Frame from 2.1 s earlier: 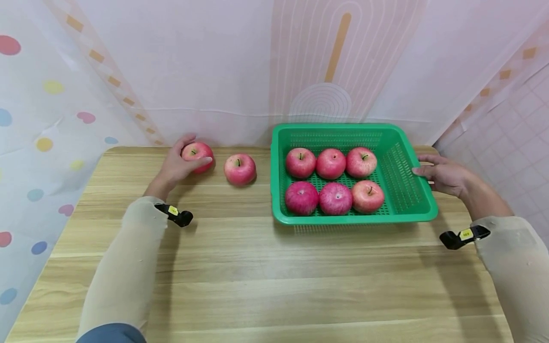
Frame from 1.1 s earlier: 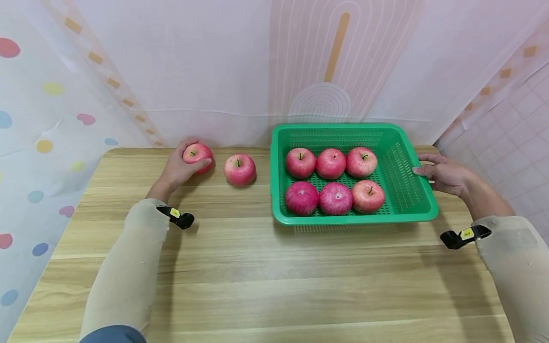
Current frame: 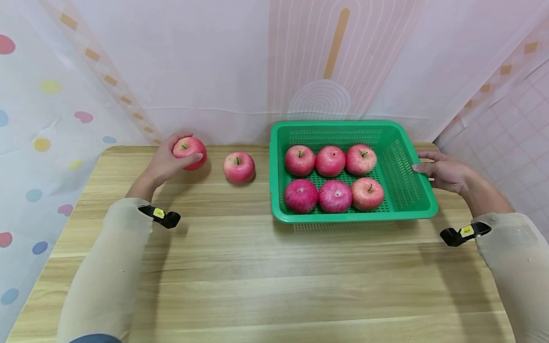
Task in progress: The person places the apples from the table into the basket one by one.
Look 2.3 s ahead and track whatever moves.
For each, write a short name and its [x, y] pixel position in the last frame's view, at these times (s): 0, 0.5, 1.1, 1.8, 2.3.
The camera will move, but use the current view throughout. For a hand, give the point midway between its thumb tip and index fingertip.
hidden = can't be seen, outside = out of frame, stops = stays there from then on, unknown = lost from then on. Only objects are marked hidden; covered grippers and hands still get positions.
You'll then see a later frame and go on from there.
red apple: [190, 152] [190, 147] [196, 139] [213, 131] [231, 124]
left hand: [186, 144] [188, 139] [194, 132] [212, 125] [230, 119]

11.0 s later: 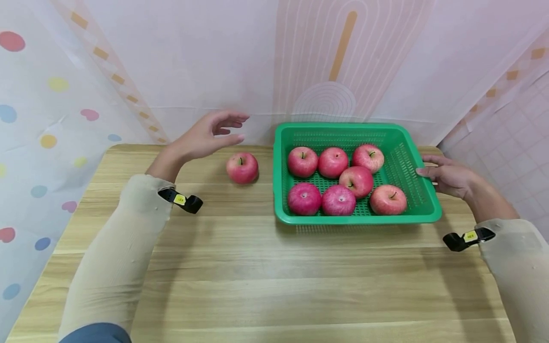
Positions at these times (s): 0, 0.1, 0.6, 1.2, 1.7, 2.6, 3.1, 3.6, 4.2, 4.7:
red apple: [243, 168] [243, 168] [243, 168] [243, 168] [243, 167] [243, 168] [242, 168] [238, 166] [233, 157] [234, 149]
left hand: [233, 129] [231, 131] [224, 141] [232, 155] [239, 161] [240, 164] [239, 165] [235, 162] [230, 154] [231, 146]

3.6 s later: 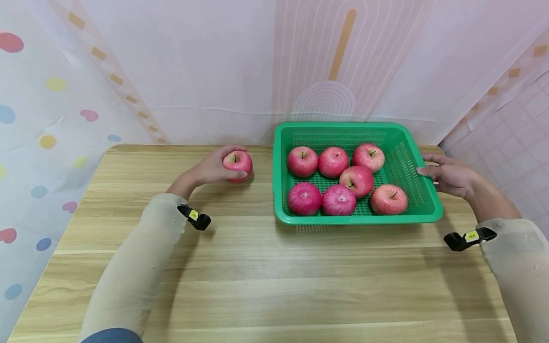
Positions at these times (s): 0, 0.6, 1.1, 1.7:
red apple: [238, 166] [232, 157] [233, 149] [249, 134]
left hand: [234, 162] [229, 154] [230, 146] [247, 132]

